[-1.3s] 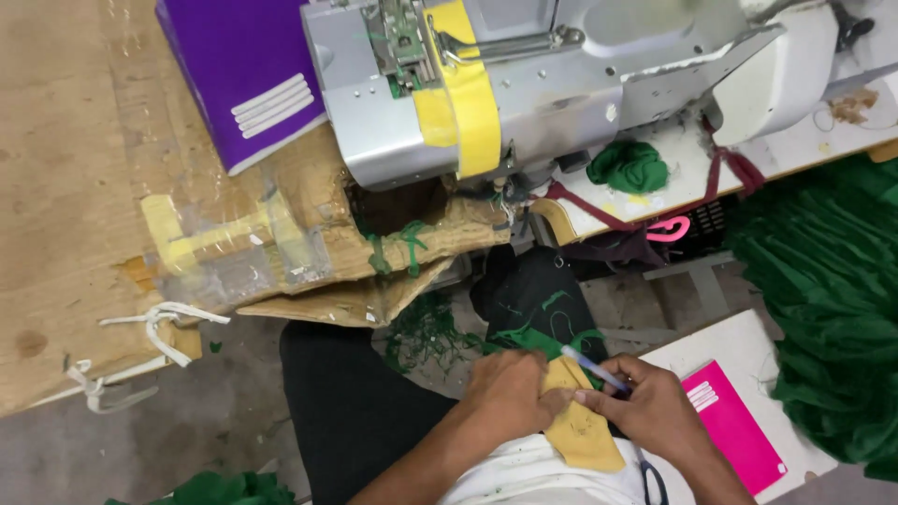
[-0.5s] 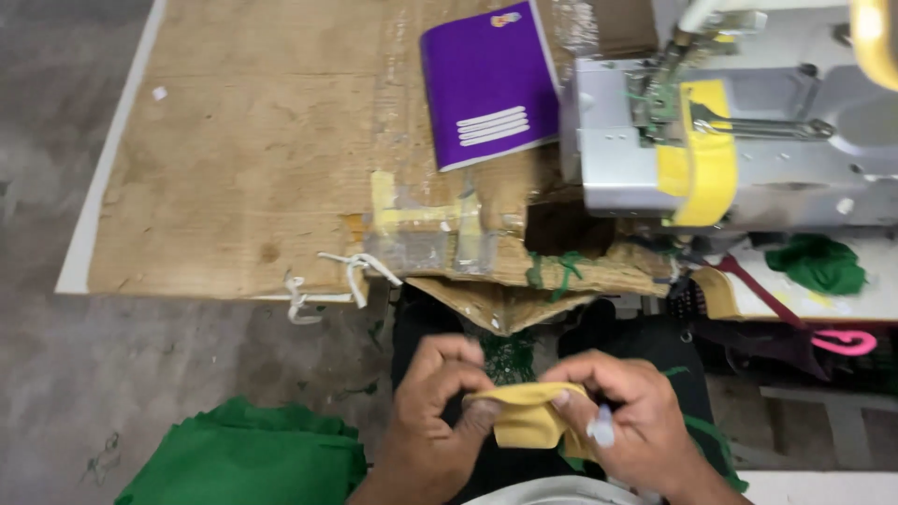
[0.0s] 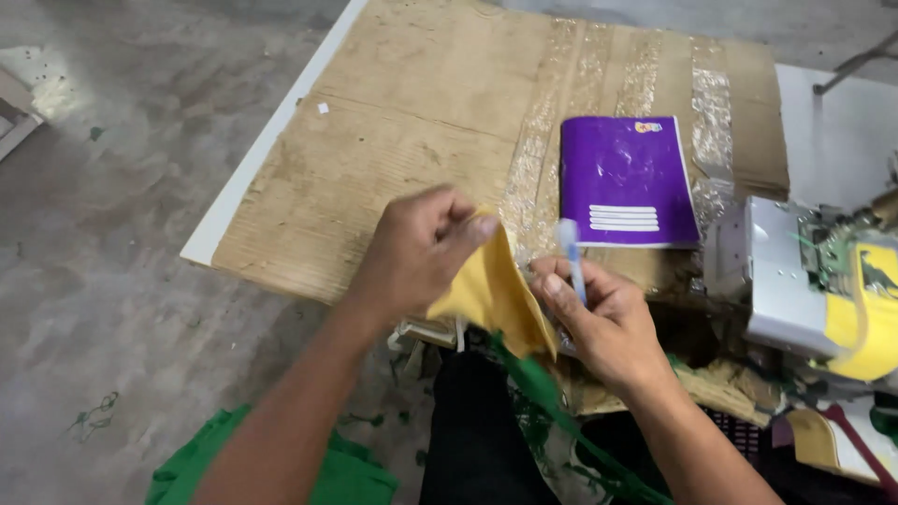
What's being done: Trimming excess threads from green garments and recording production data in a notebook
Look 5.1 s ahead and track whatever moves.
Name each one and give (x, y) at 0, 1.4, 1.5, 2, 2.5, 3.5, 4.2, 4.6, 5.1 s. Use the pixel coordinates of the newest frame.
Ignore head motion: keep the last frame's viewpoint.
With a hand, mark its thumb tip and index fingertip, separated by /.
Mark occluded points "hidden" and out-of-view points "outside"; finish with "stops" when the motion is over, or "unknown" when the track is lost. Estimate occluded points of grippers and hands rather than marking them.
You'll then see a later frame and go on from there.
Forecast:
yellow fabric piece with green strip: (498, 295) (549, 373) (628, 474) outside outside outside stops
blue ballpoint pen: (572, 261) (648, 406) (737, 500) outside outside outside stops
left hand: (490, 222)/(472, 234) (530, 335)/(510, 326) (596, 423)/(575, 422) outside outside/(705, 472) outside outside stops
right hand: (551, 277)/(540, 281) (606, 380)/(608, 372) (705, 471)/(686, 469) outside outside outside outside stops

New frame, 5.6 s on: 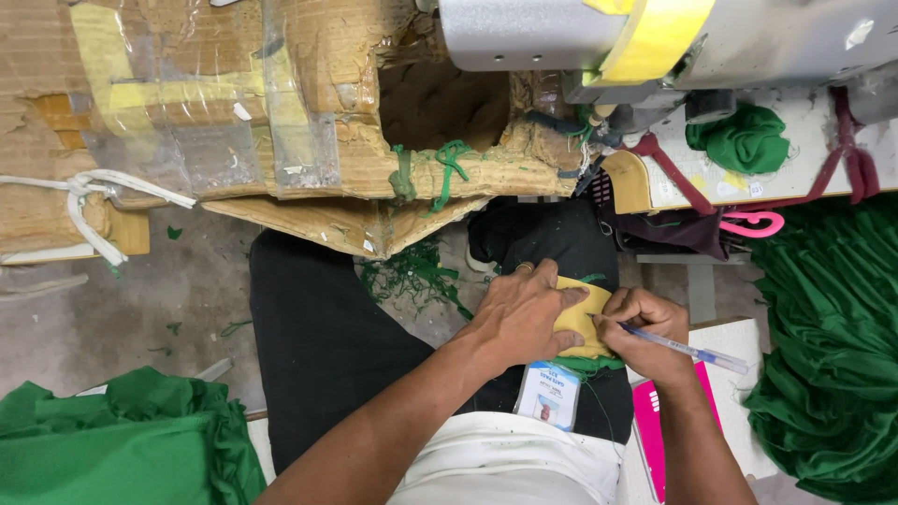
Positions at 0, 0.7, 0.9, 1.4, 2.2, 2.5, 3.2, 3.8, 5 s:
right hand: (594, 317)/(611, 326) (597, 318)/(614, 328) (596, 318)/(613, 329) (596, 313)/(611, 322) (599, 314)/(615, 324) (598, 310)/(609, 319) (600, 314)/(614, 321) (603, 306)/(614, 315) (606, 298)/(617, 306)

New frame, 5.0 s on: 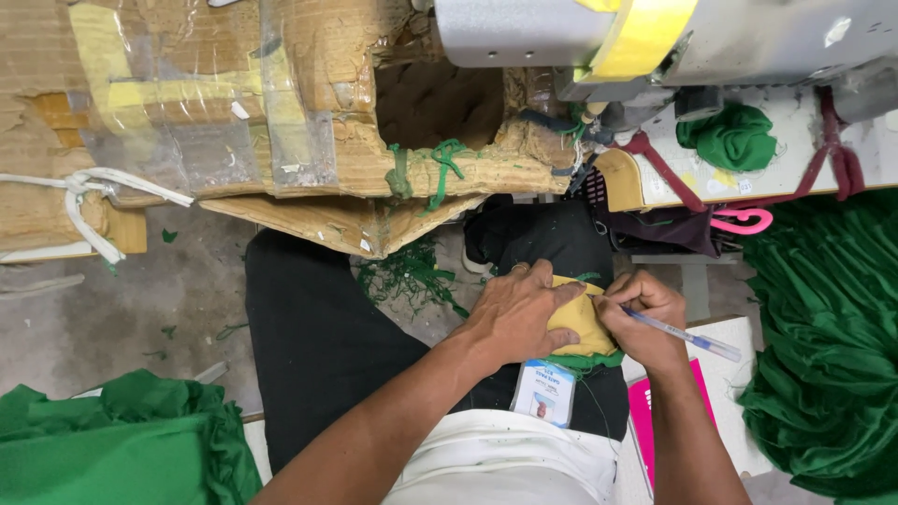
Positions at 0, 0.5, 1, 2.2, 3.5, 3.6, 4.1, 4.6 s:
yellow fabric piece with green strip: (579, 321) (580, 320) (579, 319) (547, 321) (201, 104) (211, 76) (212, 96) (324, 412)
blue ballpoint pen: (666, 328) (665, 322) (667, 323) (704, 353) (457, 282) (429, 286) (442, 260) (497, 300)
purple notebook: (222, 1) (222, 1) (222, 1) (222, 1) (222, 1) outside outside (299, 255)
left hand: (575, 335)/(580, 289) (576, 336)/(579, 287) (575, 335)/(578, 286) (521, 313)/(523, 318) outside outside outside (186, 287)/(231, 230)
right hand: (600, 296)/(611, 304) (599, 295)/(610, 301) (599, 294)/(611, 302) (639, 304)/(641, 313) (425, 307)/(482, 321) (397, 316)/(454, 326) (429, 264)/(416, 276) (495, 350)/(420, 275)

